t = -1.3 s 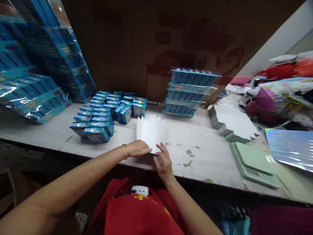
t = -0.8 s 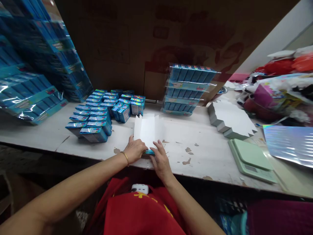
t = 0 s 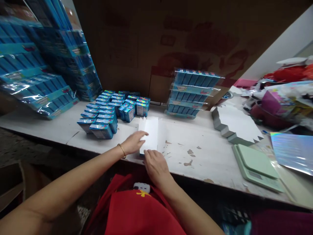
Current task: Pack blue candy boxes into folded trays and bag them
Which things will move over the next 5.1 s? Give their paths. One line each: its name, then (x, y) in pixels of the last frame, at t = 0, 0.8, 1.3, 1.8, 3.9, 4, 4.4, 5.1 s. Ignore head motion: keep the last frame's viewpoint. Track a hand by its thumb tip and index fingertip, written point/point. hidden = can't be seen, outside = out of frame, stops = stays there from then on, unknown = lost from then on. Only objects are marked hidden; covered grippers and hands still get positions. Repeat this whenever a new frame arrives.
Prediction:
blue and white cardboard tray: (149, 136) (144, 160) (147, 161) (147, 165) (149, 149) (150, 147) (153, 138) (154, 141)
left hand: (144, 143)/(148, 137) (135, 137)/(140, 130) (143, 134)/(145, 135) (143, 137)/(145, 135) (145, 144)/(147, 136) (147, 152)/(150, 142) (146, 147)/(150, 141) (145, 150)/(145, 152)
right hand: (149, 158)/(146, 153) (147, 143)/(142, 137) (159, 136)/(159, 132) (156, 139)/(152, 136) unknown

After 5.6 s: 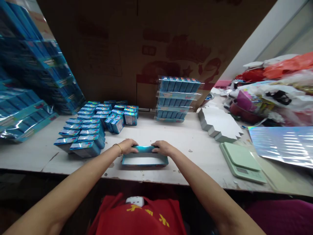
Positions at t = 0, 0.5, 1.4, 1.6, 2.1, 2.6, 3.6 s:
blue and white cardboard tray: (144, 157) (144, 162) (135, 158) (135, 158) (135, 165) (138, 165) (141, 159)
bunch of three blue candy boxes: (131, 115) (131, 115) (131, 115) (129, 116) (126, 136) (130, 138) (137, 138)
right hand: (153, 150)/(151, 146) (157, 147)/(155, 145) (128, 121)/(129, 102) (128, 121)/(127, 105) (130, 142)/(127, 121) (132, 147)/(126, 127) (92, 133)/(97, 131)

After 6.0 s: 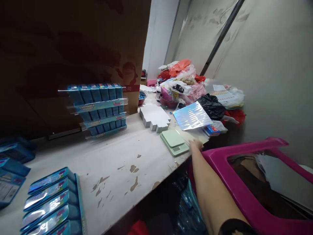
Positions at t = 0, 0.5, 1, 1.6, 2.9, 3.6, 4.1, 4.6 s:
clear plastic bag: (195, 138) (189, 135) (164, 146) outside outside outside (45, 165) (50, 181)
right hand: (190, 141)/(193, 140) (194, 142)/(192, 142) (167, 135)/(167, 137) (75, 234)/(57, 227) (72, 203)/(69, 194) (17, 148)/(43, 136) (71, 169)/(74, 169) (81, 185)/(84, 177)

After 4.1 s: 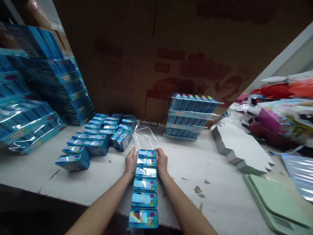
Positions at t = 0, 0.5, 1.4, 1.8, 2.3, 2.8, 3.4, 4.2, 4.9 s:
blue and white cardboard tray: (145, 193) (145, 193) (145, 193) (145, 193) (145, 193) (145, 193) (145, 193) (145, 193) (141, 185)
bunch of three blue candy boxes: (144, 201) (144, 201) (144, 201) (144, 201) (144, 201) (144, 201) (144, 201) (144, 201) (140, 193)
clear plastic bag: (145, 139) (146, 151) (145, 149) (145, 152) (146, 165) (147, 165) (148, 168) (148, 172) (142, 182)
right hand: (156, 150)/(155, 151) (160, 167)/(160, 162) (159, 163)/(156, 165) (160, 177)/(158, 176) (162, 195)/(162, 202) (162, 193)/(161, 192) (162, 197)/(160, 191) (163, 210)/(163, 219) (161, 219)/(159, 229)

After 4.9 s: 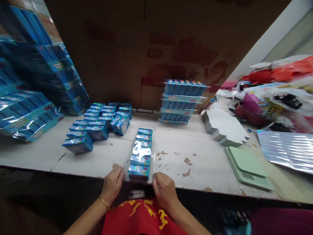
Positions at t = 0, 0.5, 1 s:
blue and white cardboard tray: (140, 163) (139, 160) (136, 153)
bunch of three blue candy boxes: (143, 139) (141, 138) (138, 135)
bunch of three blue candy boxes: (139, 163) (138, 162) (126, 155)
clear plastic bag: (141, 155) (141, 154) (136, 149)
left hand: (124, 172)/(124, 177) (126, 174)/(126, 176) (113, 161)/(112, 165)
right hand: (157, 178)/(156, 185) (139, 189)/(133, 182) (159, 159)/(155, 163)

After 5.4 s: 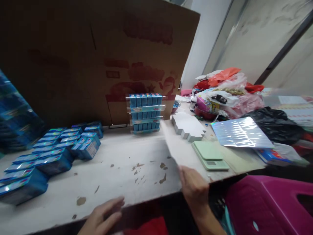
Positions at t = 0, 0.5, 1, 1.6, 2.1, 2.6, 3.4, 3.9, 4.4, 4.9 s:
white cardboard tray blank: (172, 149) (115, 200) (114, 183) (111, 192) (110, 181) (110, 178) (107, 171) (106, 170) (108, 170) (102, 173)
few white cardboard tray blanks: (175, 146) (124, 174) (172, 164) stops
right hand: (181, 168)/(179, 168) (138, 199)/(135, 200) (145, 209)/(141, 191) (131, 218)/(115, 213) (115, 193)/(118, 197) (114, 194)/(117, 197) (116, 197)/(111, 196) (118, 190)/(110, 181) (118, 194)/(109, 181) (119, 192)/(110, 184)

